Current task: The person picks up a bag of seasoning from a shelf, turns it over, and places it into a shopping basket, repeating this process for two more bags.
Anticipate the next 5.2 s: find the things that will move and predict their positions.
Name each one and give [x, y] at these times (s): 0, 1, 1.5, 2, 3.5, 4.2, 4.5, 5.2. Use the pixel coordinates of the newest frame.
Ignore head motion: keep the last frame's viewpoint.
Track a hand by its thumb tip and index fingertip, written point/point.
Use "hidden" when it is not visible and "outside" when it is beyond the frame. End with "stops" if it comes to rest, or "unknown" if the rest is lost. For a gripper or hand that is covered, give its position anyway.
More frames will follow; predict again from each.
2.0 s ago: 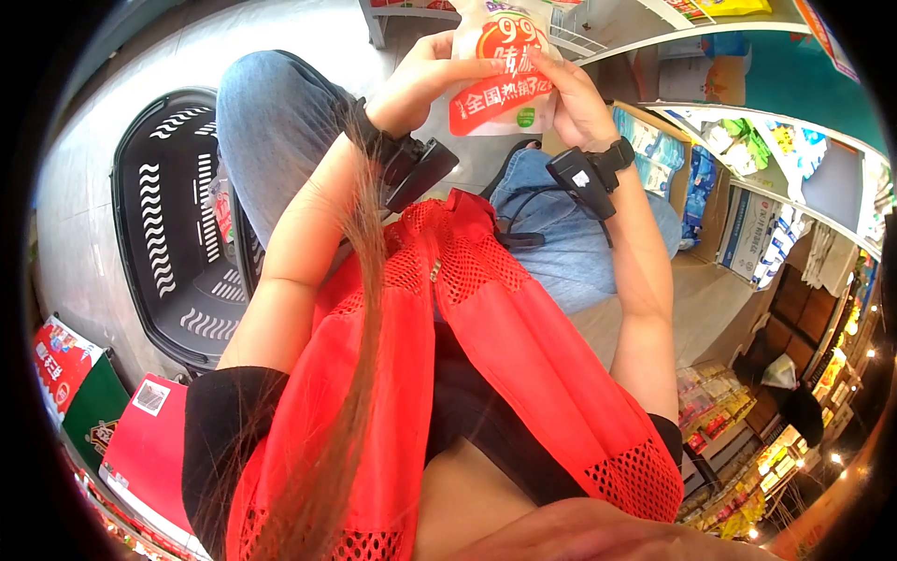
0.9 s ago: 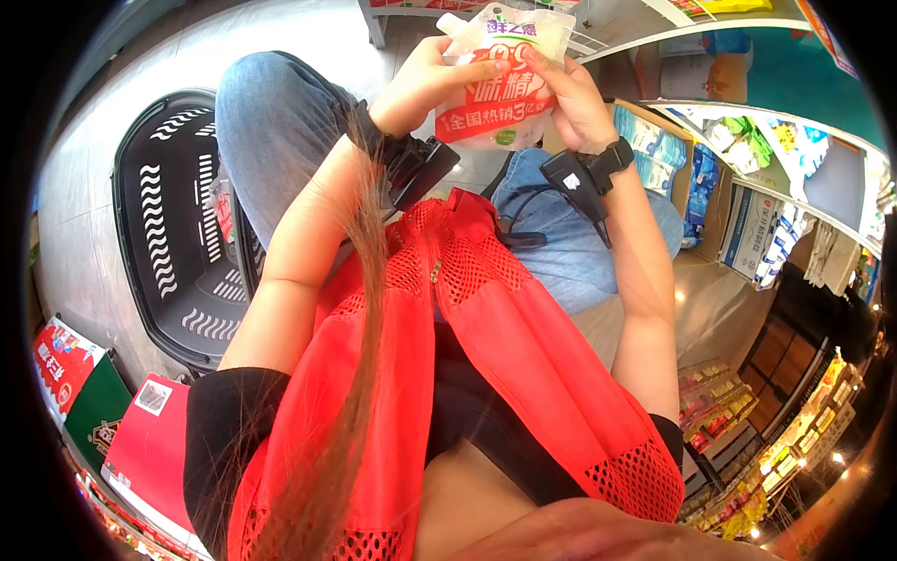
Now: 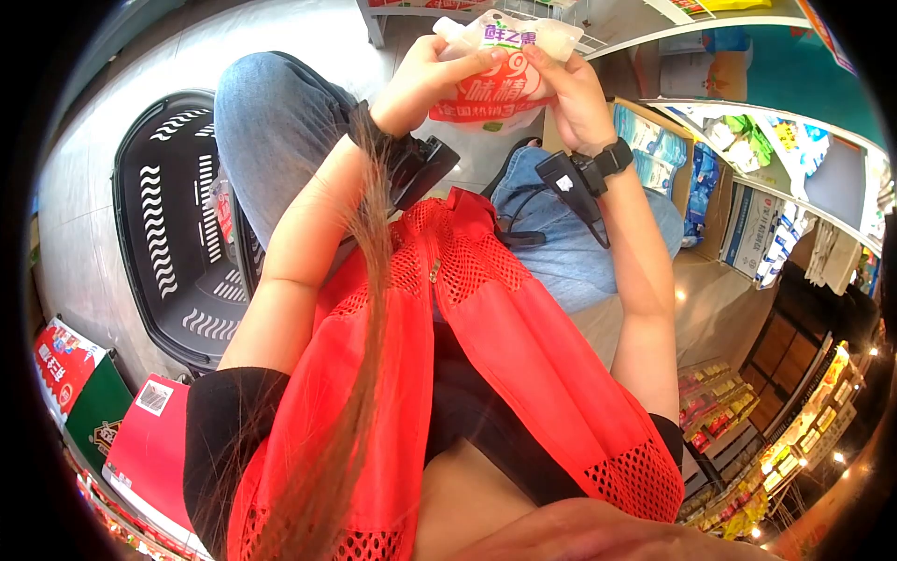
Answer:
red and white seasoning pouch: [498, 76] [522, 56] [566, 3] outside outside outside outside outside
left hand: [492, 56]/[491, 56] [514, 83]/[509, 63] [484, 55]/[499, 52] [481, 55]/[495, 67] [232, 265]/[238, 266] [249, 263]/[250, 268] [257, 240]/[252, 244] [231, 214]/[224, 223]
right hand: [534, 48]/[522, 38] [564, 17]/[549, 18] outside outside outside outside outside outside

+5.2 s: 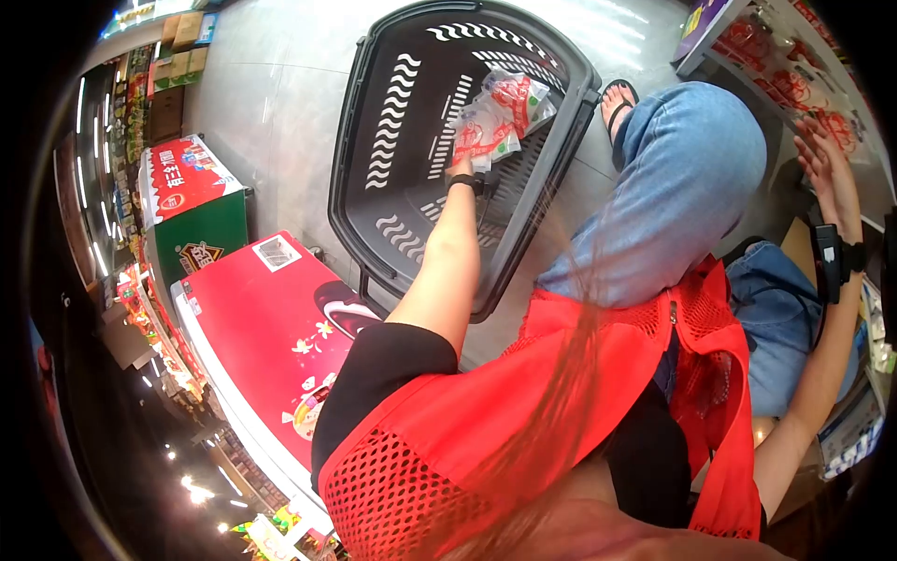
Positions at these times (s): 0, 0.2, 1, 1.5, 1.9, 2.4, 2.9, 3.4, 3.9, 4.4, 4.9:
red and white seasoning pouch: [489, 129] [489, 129] [489, 129] [502, 118] [507, 111] [510, 102] [569, 50] [877, 223] [860, 184] [842, 140] [846, 140]
red and white seasoning pouch: [476, 142] [476, 142] [484, 138] [490, 126] [491, 116] [475, 102] [464, 51] [838, 163] [819, 197] [807, 220] [817, 190]
left hand: [473, 147]/[459, 151] [458, 147]/[458, 154] [499, 149]/[505, 154] [501, 139]/[504, 144] [508, 128]/[511, 132] [484, 96]/[484, 95] [428, 65]/[451, 47] [840, 136]/[842, 149] [831, 191]/[829, 190] [819, 219]/[817, 219] [826, 192]/[824, 188]
right hand: [819, 130]/[804, 115] [813, 136]/[800, 123] [793, 141]/[779, 131] [795, 149]/[780, 138] [793, 150]/[778, 138] [798, 134]/[779, 119] [809, 138]/[777, 116] [871, 207]/[866, 194] [866, 187]/[865, 191] [857, 148]/[850, 142] [842, 135]/[841, 130]

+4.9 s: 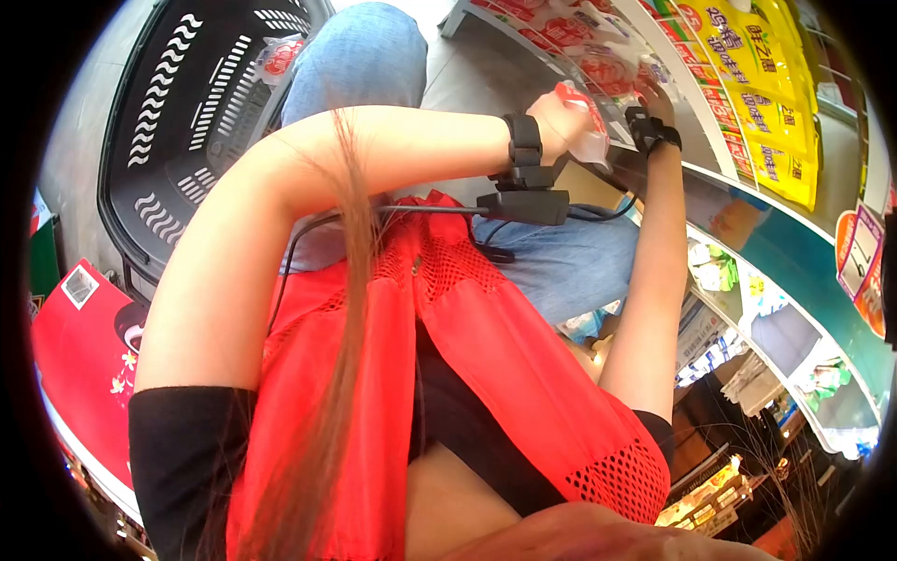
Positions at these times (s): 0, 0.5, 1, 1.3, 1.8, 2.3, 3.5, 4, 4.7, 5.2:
red and white seasoning pouch: [582, 121] [577, 127] [580, 125] [586, 119] [637, 118] [659, 119] [656, 105] [652, 100] [647, 100] [655, 101]
left hand: [590, 118]/[590, 116] [587, 123]/[587, 120] [591, 122]/[591, 118] [602, 127]/[597, 113] [620, 135]/[607, 113] [617, 166]/[601, 172] [607, 192]/[587, 193] [603, 189]/[584, 184] [221, 12]/[239, 14] [279, 63]/[280, 72]
right hand: [638, 77]/[640, 74] [604, 60]/[619, 44] [646, 74]/[642, 71] [654, 95]/[664, 94] [671, 116]/[670, 108] [688, 124]/[702, 132] [690, 84]/[709, 95] [682, 86]/[698, 91] [639, 104]/[659, 88] [602, 118]/[606, 100]

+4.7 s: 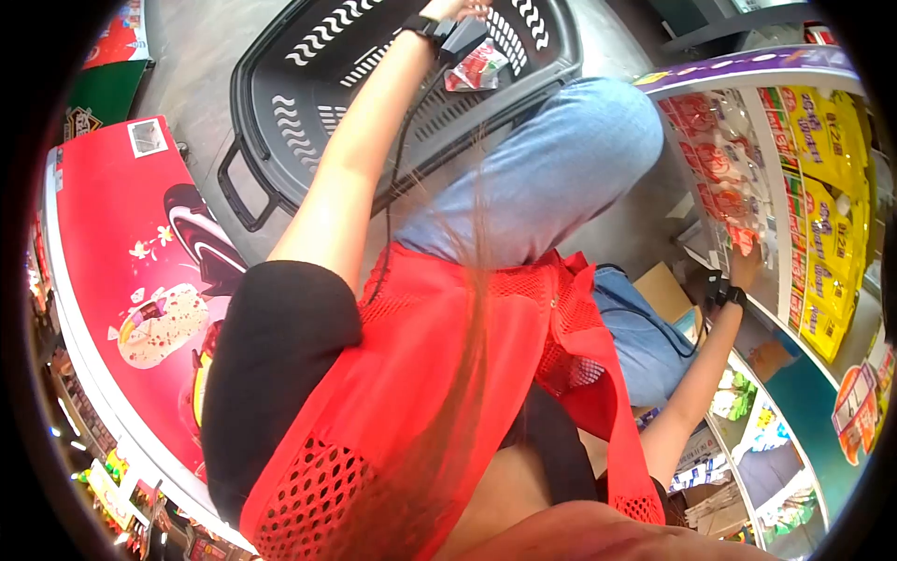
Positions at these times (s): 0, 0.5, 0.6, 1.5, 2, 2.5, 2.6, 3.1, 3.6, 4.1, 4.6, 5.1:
red and white seasoning pouch: [475, 66] [473, 60] [474, 59] [549, 3] [738, 283] [714, 281] [726, 278] [749, 264] [737, 249] [745, 257] [740, 247] [732, 268]
left hand: outside [467, 56]/[458, 63] [469, 58]/[453, 71] outside [735, 266]/[737, 244] [716, 261]/[725, 253] [726, 253]/[742, 244] [716, 257]/[726, 248] [710, 246]/[713, 239] [705, 248]/[705, 242] [718, 244]/[719, 235] [383, 187]/[365, 148]
right hand: [737, 239]/[755, 231] [708, 240]/[715, 226] [704, 240]/[711, 225] [740, 232]/[732, 211] [761, 321]/[798, 305] [730, 294]/[740, 274] [736, 293]/[743, 278] [763, 286]/[766, 283] [750, 265]/[755, 260] [759, 271]/[766, 269] [743, 242]/[766, 246] [564, 248]/[559, 230]

